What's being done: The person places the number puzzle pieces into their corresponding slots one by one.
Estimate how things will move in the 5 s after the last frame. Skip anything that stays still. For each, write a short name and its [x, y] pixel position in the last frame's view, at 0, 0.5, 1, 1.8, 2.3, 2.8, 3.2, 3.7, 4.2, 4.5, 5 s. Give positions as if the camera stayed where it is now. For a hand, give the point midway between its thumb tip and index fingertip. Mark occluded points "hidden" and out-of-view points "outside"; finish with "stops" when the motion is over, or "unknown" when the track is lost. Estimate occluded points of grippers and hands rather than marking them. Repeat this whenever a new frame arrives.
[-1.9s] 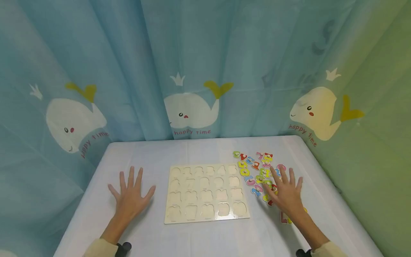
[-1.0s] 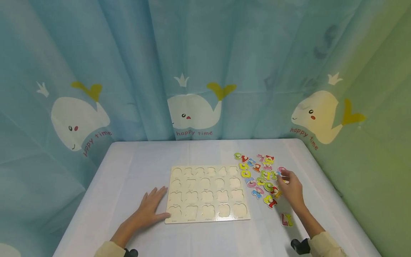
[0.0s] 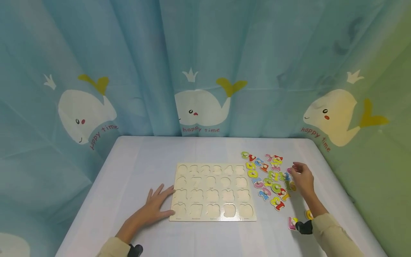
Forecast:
pink number 0 puzzle piece: [290, 170] [290, 171] [290, 171] [291, 169] [277, 159] [254, 158] [238, 159] [225, 160] [215, 162] [211, 165] [198, 169]
right hand: [294, 166] [293, 169] [293, 170] [293, 167] [278, 156] [255, 155] [239, 156] [225, 158] [213, 160] [209, 162] [196, 167]

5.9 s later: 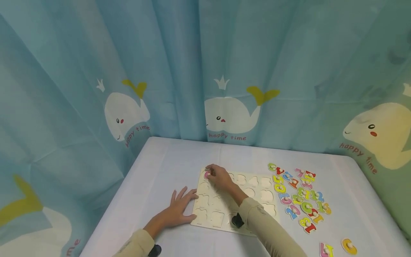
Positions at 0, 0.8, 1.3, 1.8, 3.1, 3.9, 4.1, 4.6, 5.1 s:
right hand: [206, 173] [204, 171] [204, 171] [205, 169] [239, 164] [271, 160] [281, 162] [294, 174] [293, 180]

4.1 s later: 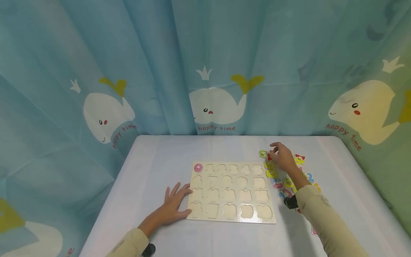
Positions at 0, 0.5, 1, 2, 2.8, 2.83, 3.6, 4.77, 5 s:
orange number 1 puzzle piece: [283, 168] [283, 168] [284, 168] [283, 165] [270, 164] [269, 164] [252, 163] [223, 166] [220, 166]
right hand: [271, 150] [284, 160] [283, 166] [282, 163] [270, 162] [269, 162] [252, 160] [223, 162] [220, 163]

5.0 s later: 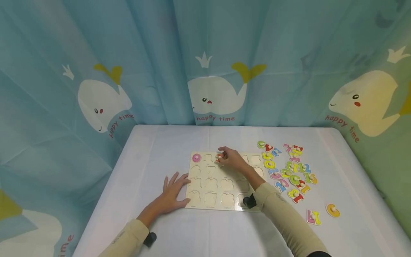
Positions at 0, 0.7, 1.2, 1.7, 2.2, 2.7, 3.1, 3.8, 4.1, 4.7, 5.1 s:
orange number 1 puzzle piece: [219, 158] [213, 161] [210, 158] stops
right hand: [219, 155] [211, 157] [209, 155] [206, 154] [206, 155] [212, 152] [222, 149] [243, 145] [252, 144] [270, 147] [275, 149]

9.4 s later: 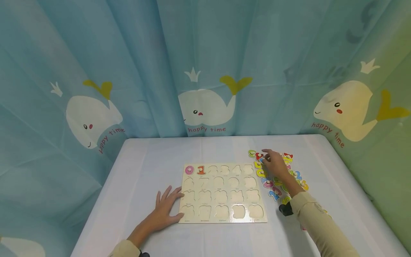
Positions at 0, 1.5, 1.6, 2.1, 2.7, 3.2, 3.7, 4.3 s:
blue number 2 puzzle piece: [263, 158] [244, 158] [242, 157] [232, 160] [222, 163] [218, 163] [214, 164] [212, 167]
right hand: [263, 155] [243, 155] [242, 156] [230, 161] [219, 163] [215, 163] [212, 164] [209, 165]

